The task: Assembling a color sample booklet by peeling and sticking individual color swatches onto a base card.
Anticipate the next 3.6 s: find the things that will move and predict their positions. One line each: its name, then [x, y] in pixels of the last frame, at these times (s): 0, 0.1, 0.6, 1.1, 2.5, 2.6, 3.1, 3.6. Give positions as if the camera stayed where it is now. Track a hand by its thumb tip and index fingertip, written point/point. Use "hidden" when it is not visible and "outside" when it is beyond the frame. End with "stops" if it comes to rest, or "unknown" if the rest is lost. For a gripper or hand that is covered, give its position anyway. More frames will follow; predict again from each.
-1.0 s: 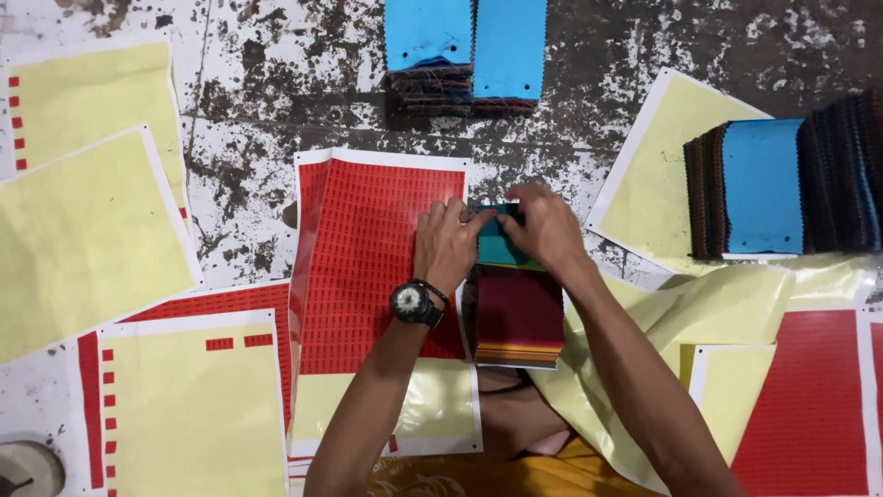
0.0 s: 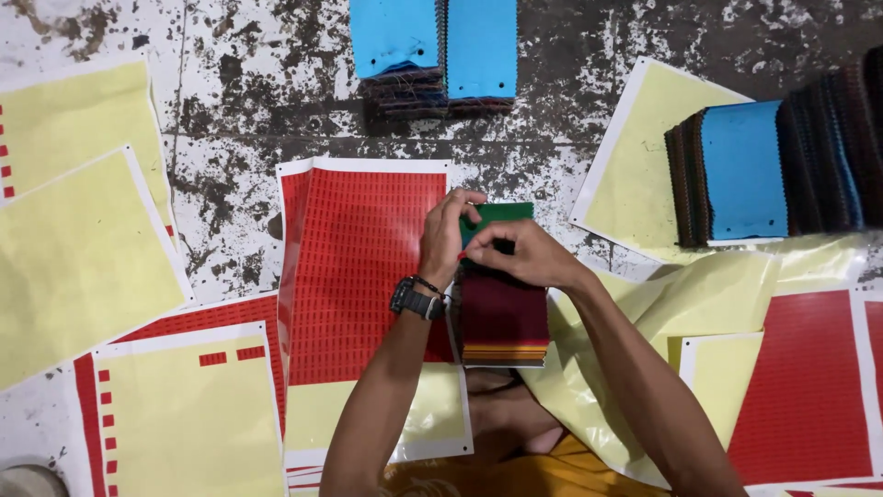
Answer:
small red sticker: [462, 255] [465, 254] [469, 214] [474, 215] hidden hidden hidden hidden
left hand: [457, 192]/[485, 196] [459, 197]/[476, 195] [448, 219]/[447, 200] [469, 219]/[461, 199] [465, 228]/[475, 220] [465, 229]/[475, 220] [471, 239]/[479, 220] [478, 262]/[482, 219]
right hand: [471, 260]/[466, 255] [472, 253]/[467, 251] [486, 215]/[480, 219] [501, 218]/[494, 194] [497, 277]/[492, 249] [496, 275]/[484, 241] [495, 262]/[490, 241] [499, 269]/[498, 240]

